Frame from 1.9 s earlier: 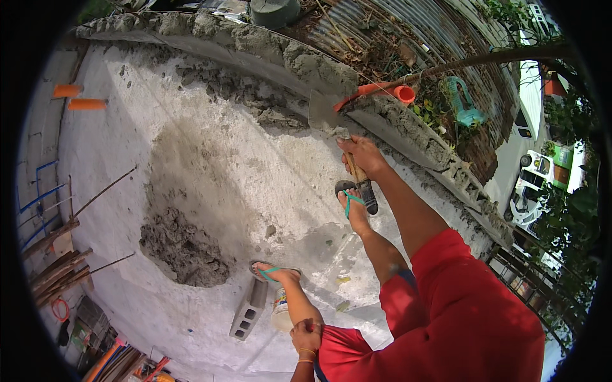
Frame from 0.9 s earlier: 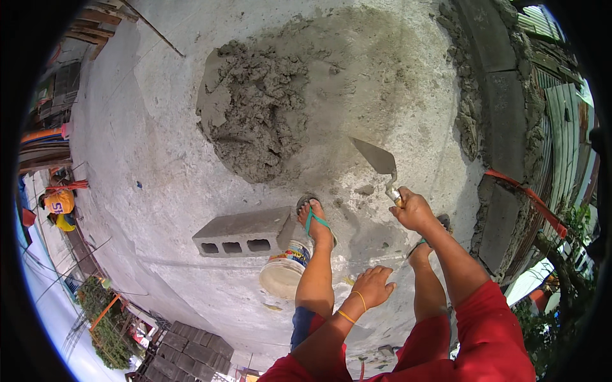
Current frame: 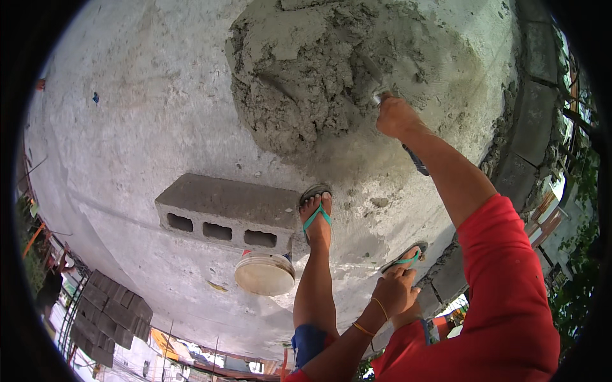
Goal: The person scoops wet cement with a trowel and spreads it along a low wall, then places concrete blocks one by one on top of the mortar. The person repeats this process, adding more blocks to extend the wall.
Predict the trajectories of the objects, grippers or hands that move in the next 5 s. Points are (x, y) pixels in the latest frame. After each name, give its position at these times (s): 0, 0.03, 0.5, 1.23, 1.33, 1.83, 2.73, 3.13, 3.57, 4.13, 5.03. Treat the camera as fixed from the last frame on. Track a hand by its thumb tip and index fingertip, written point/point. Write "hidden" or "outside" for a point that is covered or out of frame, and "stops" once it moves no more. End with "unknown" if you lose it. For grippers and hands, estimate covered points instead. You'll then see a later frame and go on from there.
metal trowel with wooden handle: (379, 95) (370, 108) (356, 143) (374, 188) (341, 162) (364, 199) (460, 297) (452, 296) (461, 290) (444, 309) (346, 171)
left hand: (416, 288)/(411, 271) (416, 289)/(411, 272) (407, 289)/(401, 275) (399, 321)/(397, 305) (394, 321)/(392, 306) (380, 305)/(378, 286) (328, 338)/(324, 325) (324, 332)/(320, 319) (326, 334)/(320, 323) (343, 336)/(343, 323) (375, 312)/(376, 294)
right hand: (403, 114)/(405, 100) (390, 126)/(393, 112) (355, 149)/(356, 164) (360, 201)/(364, 196) (335, 180)/(338, 178) (360, 217)/(354, 203) (456, 306)/(456, 298) (448, 301)/(452, 298) (461, 294)/(458, 289) (443, 311)/(437, 310) (343, 173)/(350, 174)

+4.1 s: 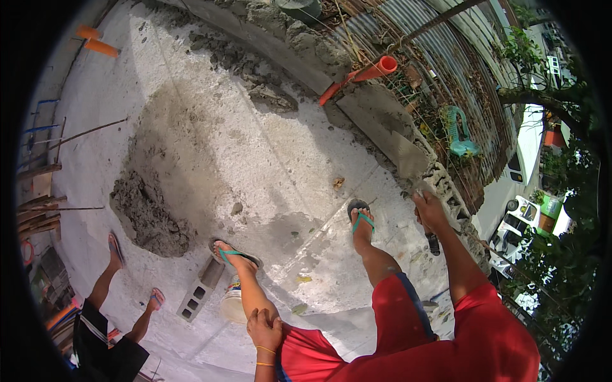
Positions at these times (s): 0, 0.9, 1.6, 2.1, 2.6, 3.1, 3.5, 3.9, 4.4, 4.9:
metal trowel with wooden handle: (417, 189) (194, 231) (196, 219) (194, 228) (187, 227) (194, 225) (194, 250) (307, 238) (440, 174) (435, 218)
left hand: (279, 319)/(265, 310) (269, 286)/(268, 271) (261, 279)/(261, 265) (261, 283)/(264, 272) (259, 275)/(260, 264) (251, 281)/(253, 269) (269, 282)/(268, 271) (287, 282)/(283, 271) (313, 291)/(307, 282) (306, 286)/(301, 276)
right hand: (412, 196)/(412, 199) (190, 235)/(200, 227) (203, 220)/(201, 214) (199, 238)/(200, 232) (187, 238)/(195, 226) (190, 227)/(205, 228) (190, 248)/(203, 254) (304, 242)/(316, 250) (435, 180)/(442, 174) (425, 223)/(432, 217)

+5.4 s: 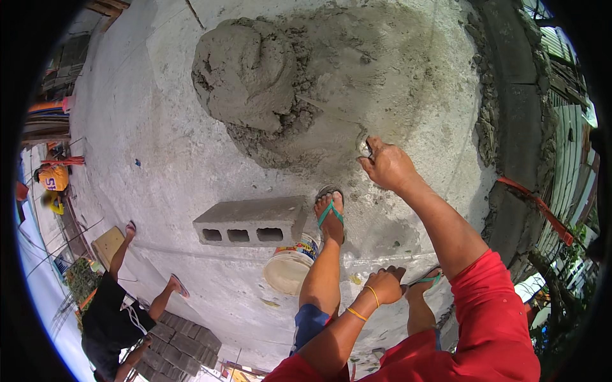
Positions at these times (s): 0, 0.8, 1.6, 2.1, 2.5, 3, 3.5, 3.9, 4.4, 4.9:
metal trowel with wooden handle: (362, 145) (311, 147) (321, 161) (449, 281) (493, 315) (479, 326) (482, 310) (389, 204) (299, 164) (326, 160)
left hand: (406, 288)/(402, 272) (411, 277)/(408, 263) (398, 288)/(395, 275) (374, 288)/(372, 273) (376, 307)/(373, 293) (401, 310)/(399, 298) (394, 300)/(392, 286) (399, 295)/(394, 283) (398, 285)/(395, 270) (400, 277)/(398, 257)
right hand: (366, 159)/(373, 143) (307, 150)/(322, 154) (316, 157)/(325, 176) (452, 286)/(443, 281) (494, 315)/(491, 315) (474, 327)/(477, 327) (475, 310)/(481, 307) (383, 213)/(394, 208) (302, 178)/(310, 178) (330, 173)/(336, 171)

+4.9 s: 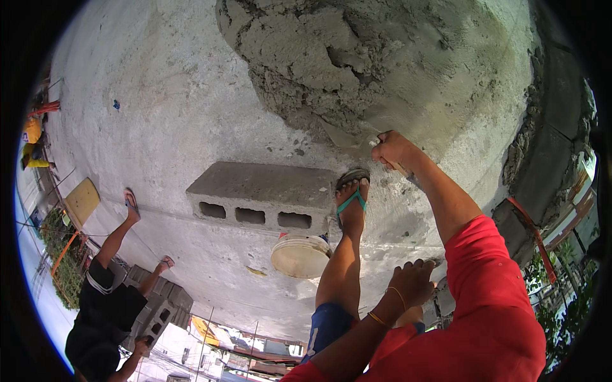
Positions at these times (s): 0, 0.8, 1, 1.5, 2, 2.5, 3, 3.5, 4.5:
metal trowel with wooden handle: (375, 140) (388, 131) (389, 141) (403, 158) (385, 162) (442, 306) (452, 325) (444, 329) (456, 320)
left hand: (431, 286)/(430, 264) (425, 296)/(425, 280) (432, 294)/(431, 276) (433, 295)/(431, 281) (415, 295)/(412, 278) (380, 293)/(378, 281) (351, 330)/(355, 315) (355, 325)/(353, 312) (352, 325)/(348, 314)
right hand: (376, 157)/(384, 156) (382, 137)/(393, 129) (381, 145)/(390, 139) (389, 151)/(392, 164) (375, 175)/(378, 172) (440, 314)/(437, 305) (450, 326)/(450, 325) (441, 328)/(443, 327) (449, 323)/(450, 320)

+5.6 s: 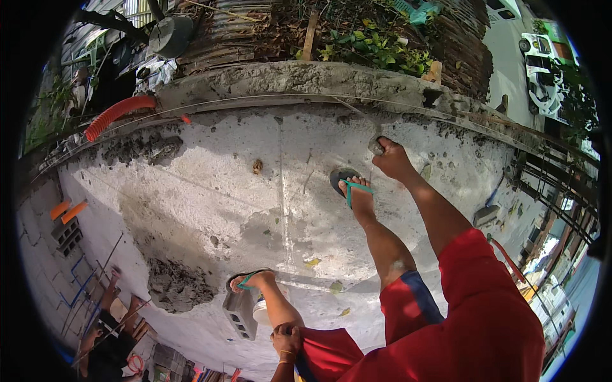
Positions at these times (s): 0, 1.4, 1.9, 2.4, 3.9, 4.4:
metal trowel with wooden handle: (376, 143) (216, 251) (172, 270) (174, 256) (194, 258) (188, 264)
left hand: (298, 328)/(290, 323) (268, 296)/(270, 286) (201, 298)/(204, 283) (201, 297)/(205, 285) (221, 309)/(223, 296) (212, 306)/(217, 295)
right hand: (378, 157)/(376, 146) (225, 263)/(221, 250) (175, 270)/(170, 265) (177, 257)/(172, 251) (198, 264)/(201, 260) (192, 270)/(188, 261)

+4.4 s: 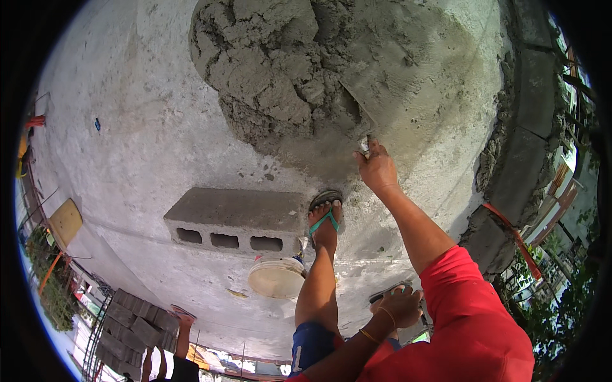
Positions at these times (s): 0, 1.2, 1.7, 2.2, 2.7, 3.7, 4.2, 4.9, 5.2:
metal trowel with wooden handle: (365, 142) (358, 155) (401, 317) (391, 352) (406, 348) (408, 345) (407, 338) (302, 104) (375, 131)
left hand: (419, 314)/(415, 301) (404, 312)/(402, 297) (340, 311)/(336, 296) (365, 340)/(370, 330) (350, 359)/(358, 346) (354, 362)/(361, 352) (372, 346)/(372, 334) (402, 325)/(403, 309) (423, 316)/(423, 296)
right hand: (353, 148)/(367, 141) (346, 170)/(351, 167) (398, 328)/(399, 319) (388, 356)/(388, 352) (404, 350)/(403, 347) (405, 347)/(409, 344) (402, 342)/(403, 341) (303, 110)/(306, 126) (363, 120)/(376, 122)

